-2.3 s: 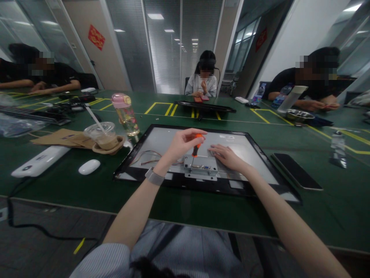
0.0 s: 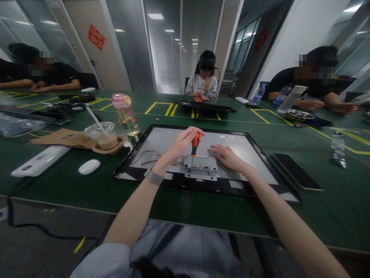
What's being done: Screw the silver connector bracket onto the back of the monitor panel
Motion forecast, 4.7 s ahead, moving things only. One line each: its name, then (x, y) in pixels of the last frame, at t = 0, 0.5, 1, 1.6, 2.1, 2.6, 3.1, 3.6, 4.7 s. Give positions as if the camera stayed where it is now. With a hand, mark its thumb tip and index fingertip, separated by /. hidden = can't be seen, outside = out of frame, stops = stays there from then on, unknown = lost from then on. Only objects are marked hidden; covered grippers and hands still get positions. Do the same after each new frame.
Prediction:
orange and black screwdriver: (194, 150) (196, 149) (201, 146) (208, 154) (211, 155) (209, 155) stops
left hand: (199, 130)/(202, 137) (201, 136)/(209, 133) (205, 137)/(199, 127) (215, 147)/(210, 137) (217, 150)/(219, 143) (212, 141)/(217, 142) (210, 141)/(215, 136) stops

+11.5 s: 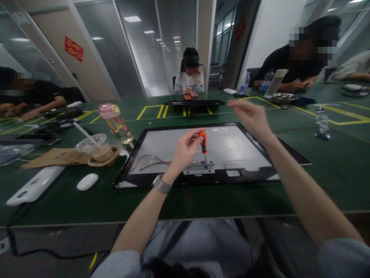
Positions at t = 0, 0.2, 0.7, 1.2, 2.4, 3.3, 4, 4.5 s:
right hand: (230, 115)/(223, 113) (220, 137)/(214, 134) (217, 142)/(211, 139) stops

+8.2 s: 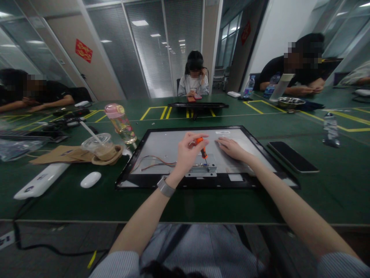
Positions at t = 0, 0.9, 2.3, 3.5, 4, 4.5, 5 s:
left hand: (208, 140)/(208, 138) (208, 140)/(207, 140) (206, 139)/(207, 135) (201, 137)/(208, 131) (202, 137)/(208, 133) (206, 139)/(208, 138) (207, 140)/(209, 136)

